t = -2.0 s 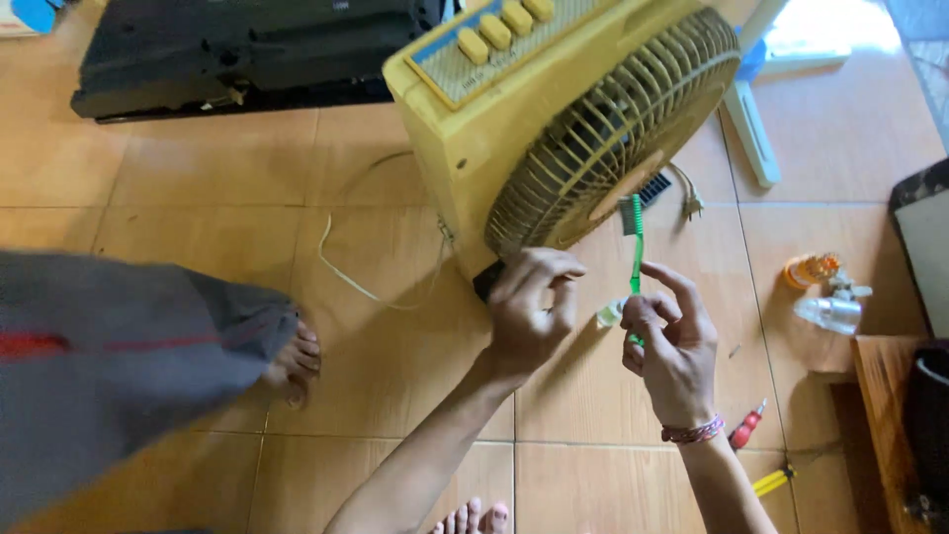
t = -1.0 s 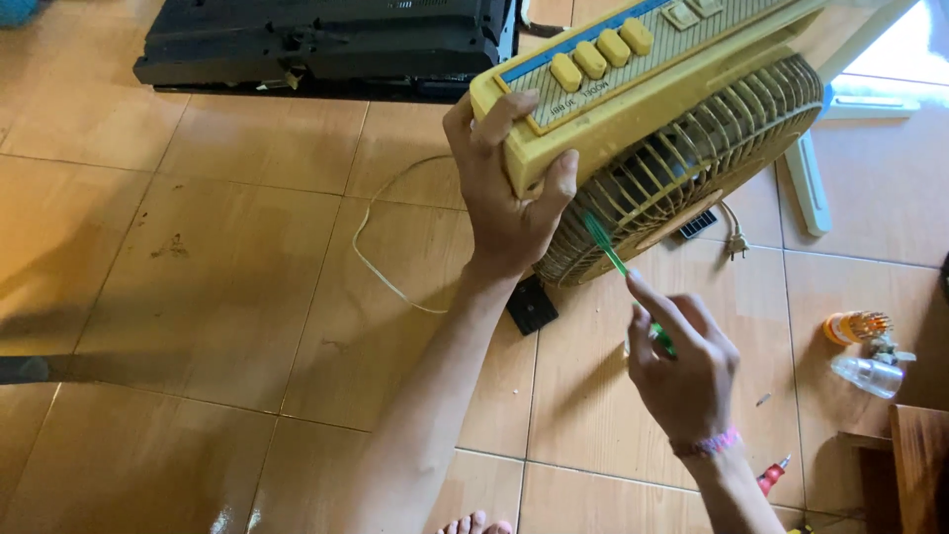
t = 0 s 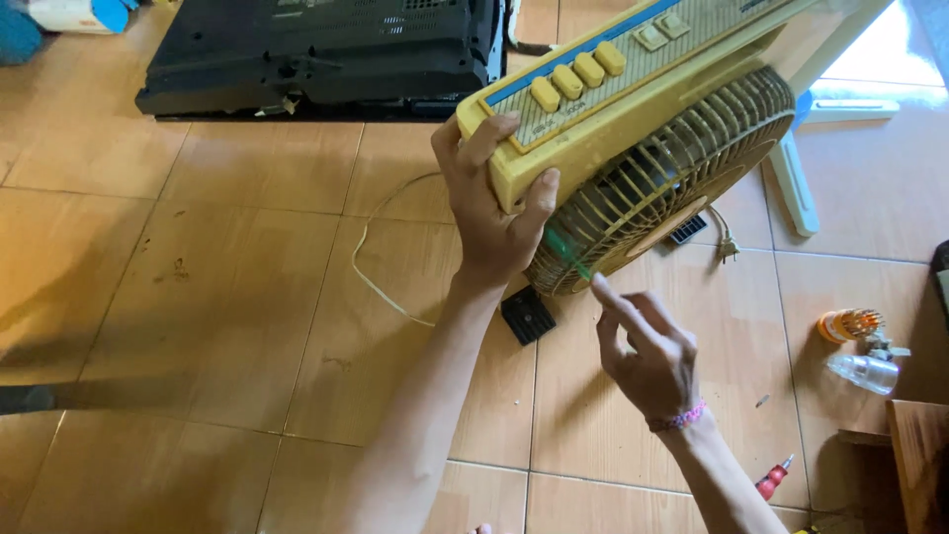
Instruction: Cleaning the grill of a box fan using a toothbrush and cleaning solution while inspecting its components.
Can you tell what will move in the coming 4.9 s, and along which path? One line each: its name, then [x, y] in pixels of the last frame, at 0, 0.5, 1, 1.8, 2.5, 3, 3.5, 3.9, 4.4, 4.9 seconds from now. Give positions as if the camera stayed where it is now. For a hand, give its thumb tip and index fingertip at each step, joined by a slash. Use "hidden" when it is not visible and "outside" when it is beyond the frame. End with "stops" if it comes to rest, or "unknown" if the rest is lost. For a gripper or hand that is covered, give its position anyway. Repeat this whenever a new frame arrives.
green toothbrush: [589, 277] [613, 281] [625, 293] [609, 298] [591, 285] [597, 288] [610, 294] [605, 286] [589, 283] [597, 295]
right hand: [619, 302]/[599, 275] [628, 309]/[618, 280] [635, 323]/[629, 291] [633, 324]/[607, 300] [607, 317]/[596, 280] [616, 319]/[603, 288] [627, 326]/[613, 296] [624, 312]/[609, 290] [616, 309]/[597, 284] [617, 323]/[607, 300]

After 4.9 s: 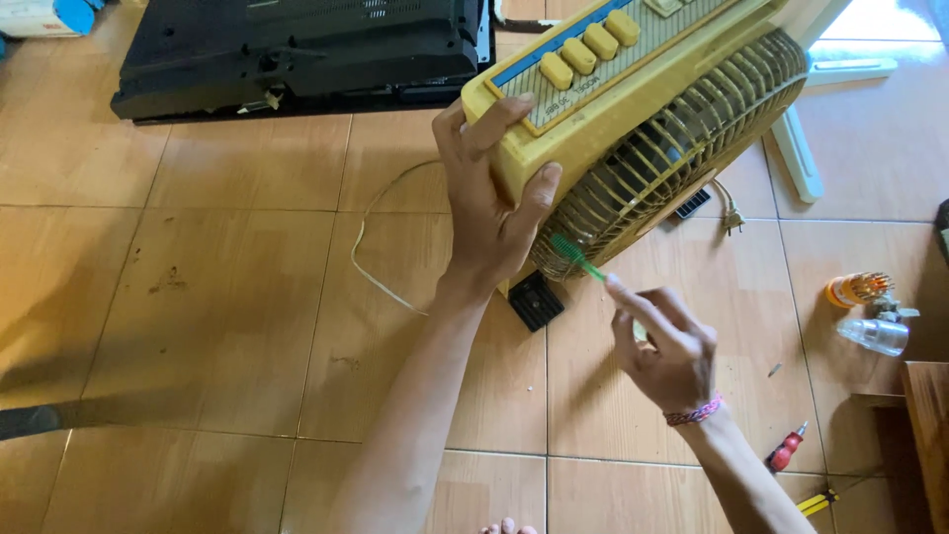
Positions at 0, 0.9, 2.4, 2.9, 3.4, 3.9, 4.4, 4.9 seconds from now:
green toothbrush: [603, 277] [592, 268] [586, 264] [584, 268] [579, 264] [577, 270] [585, 275] [584, 273]
left hand: [554, 169]/[524, 103] [553, 166]/[523, 105] [542, 157]/[510, 91] [541, 159]/[505, 93] [540, 158]/[507, 94] [534, 157]/[497, 92] [535, 158]/[499, 90] [534, 166]/[514, 91]
right hand: [625, 304]/[614, 282] [617, 294]/[592, 273] [609, 288]/[593, 266] [610, 293]/[592, 269] [597, 297]/[584, 264] [594, 303]/[584, 268] [607, 300]/[589, 276] [604, 300]/[587, 277]

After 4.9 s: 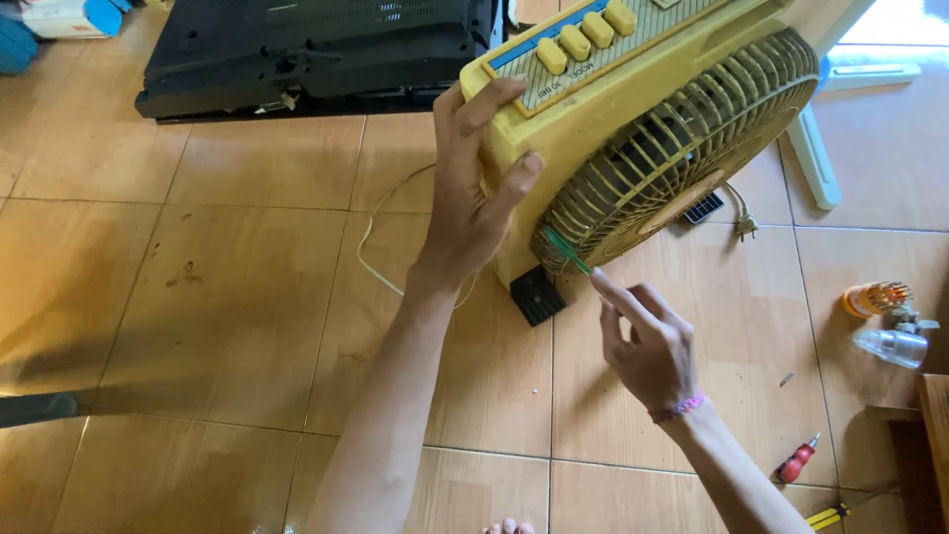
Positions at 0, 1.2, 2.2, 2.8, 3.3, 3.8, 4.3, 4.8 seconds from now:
yellow box fan: [635, 119] [618, 115] [552, 152] [538, 190] [540, 213] [544, 212] [543, 219] [543, 221]
green toothbrush: [590, 273] [589, 272] [577, 282] [560, 296] [550, 313] [554, 325] stops
left hand: [539, 163]/[519, 86] [520, 130]/[492, 58] [430, 176]/[394, 142] [404, 257]/[374, 245] [404, 286]/[382, 280] [406, 297]/[385, 290] [406, 303]/[386, 296] [408, 304]/[387, 299]
right hand: [610, 300]/[593, 276] [603, 301]/[594, 271] [593, 303]/[576, 280] [586, 315]/[560, 301] [573, 332]/[548, 322] [563, 342]/[551, 332] [577, 339]/[551, 328] [578, 343]/[548, 331]

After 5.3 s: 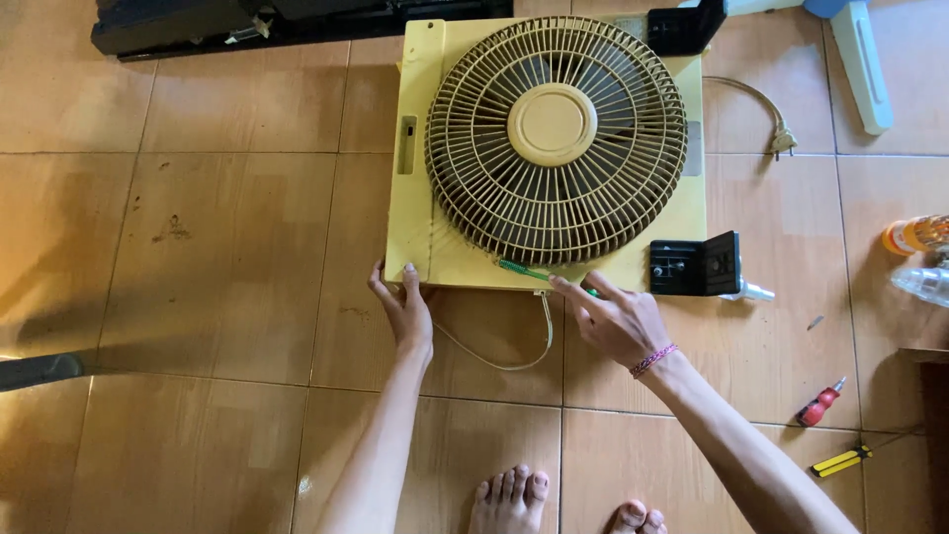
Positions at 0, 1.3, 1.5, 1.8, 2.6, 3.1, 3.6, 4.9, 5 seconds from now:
green toothbrush: [553, 279] [568, 277] [563, 278] [569, 273] [573, 285] [571, 279] [602, 241] [528, 229] [525, 238]
left hand: [405, 265]/[382, 259] [493, 265]/[478, 216] [492, 265]/[477, 216] [490, 267]/[477, 216] [487, 270]/[475, 216] stops
right hand: [584, 297]/[553, 283] [608, 295]/[567, 282] [606, 294]/[566, 283] [611, 295]/[568, 279] [618, 297]/[575, 287] [621, 297]/[576, 284] [623, 249]/[595, 244] [531, 224]/[532, 216] [529, 229]/[530, 225]

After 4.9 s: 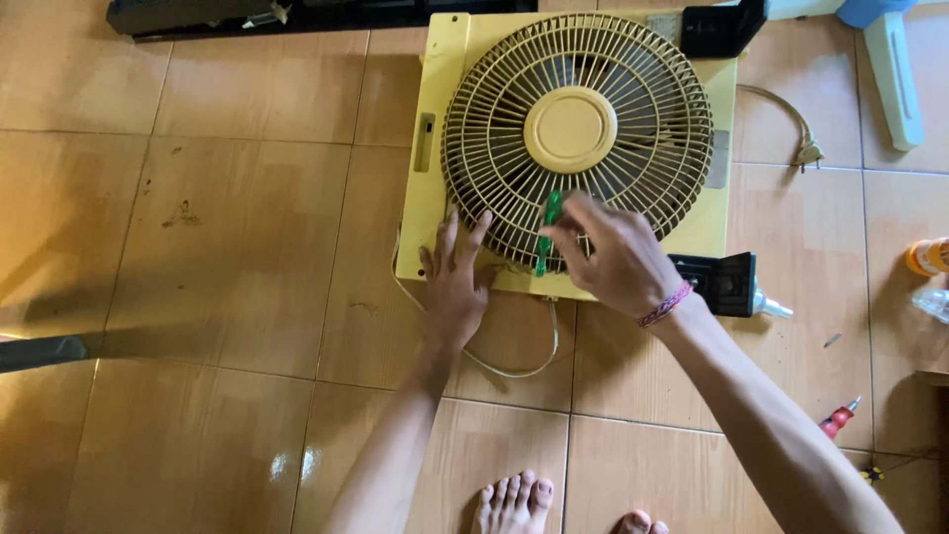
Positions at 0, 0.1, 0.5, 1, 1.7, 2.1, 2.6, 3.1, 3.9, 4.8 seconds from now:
green toothbrush: [547, 233] [543, 242] [559, 238] [567, 241] [569, 237] [564, 243] [588, 230] [592, 227] [615, 226] [607, 224]
left hand: [493, 267]/[488, 215] [492, 269]/[489, 216] [489, 267]/[509, 223] [482, 269]/[516, 221] [533, 264]/[516, 215] [529, 275]/[514, 221] [539, 279]/[520, 222] [536, 281]/[521, 220] [546, 277]/[520, 219] [544, 277]/[522, 218]
right hand: [551, 228]/[551, 219] [548, 233]/[548, 228] [560, 226]/[562, 222] [571, 229]/[575, 229] [571, 233]/[573, 240] [574, 230]/[577, 242] [598, 220]/[596, 228] [594, 223]/[601, 228] [633, 212]/[624, 208] [616, 213]/[615, 207]

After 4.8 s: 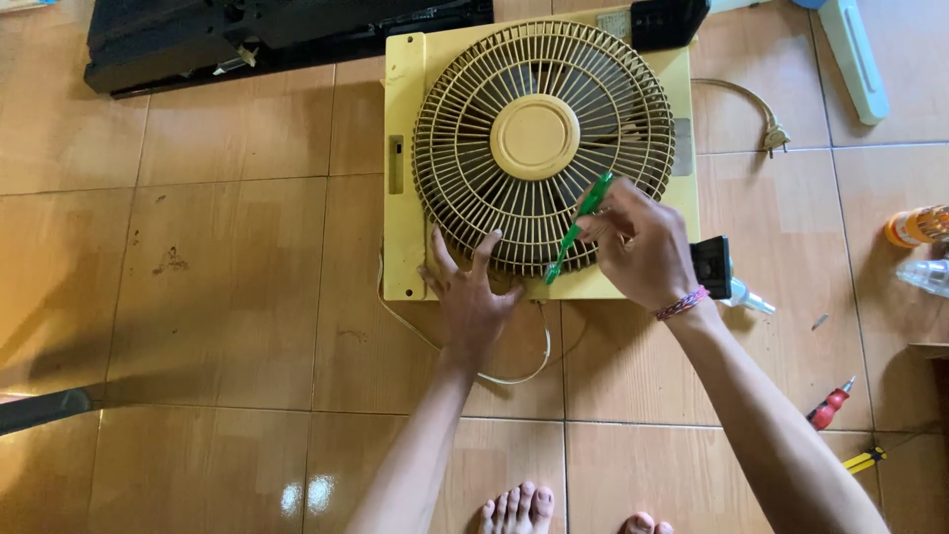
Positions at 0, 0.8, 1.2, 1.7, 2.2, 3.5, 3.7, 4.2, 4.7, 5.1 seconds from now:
green toothbrush: [578, 227] [595, 226] [611, 223] [621, 230] [614, 240] [610, 235] [620, 225] [719, 207] [839, 307] [875, 365]
small translucent spray bottle: [740, 295] [740, 295] [740, 295] [740, 295] [740, 295] [740, 295] [740, 295] [740, 295] [740, 295] [768, 317]
left hand: [529, 282]/[501, 227] [528, 279]/[497, 226] [522, 279]/[494, 226] [521, 275]/[494, 224] [526, 273]/[495, 225] [522, 276]/[494, 229] [523, 276]/[492, 228] [574, 285]/[579, 242] [704, 320]/[741, 303] [711, 314]/[740, 302]
right hand: [586, 215]/[584, 210] [598, 212]/[602, 206] [620, 209]/[623, 200] [637, 215]/[644, 202] [637, 223]/[643, 210] [623, 220]/[626, 215] [632, 213]/[634, 209] [702, 256]/[722, 253] [877, 355]/[893, 370] [904, 410]/[897, 411]

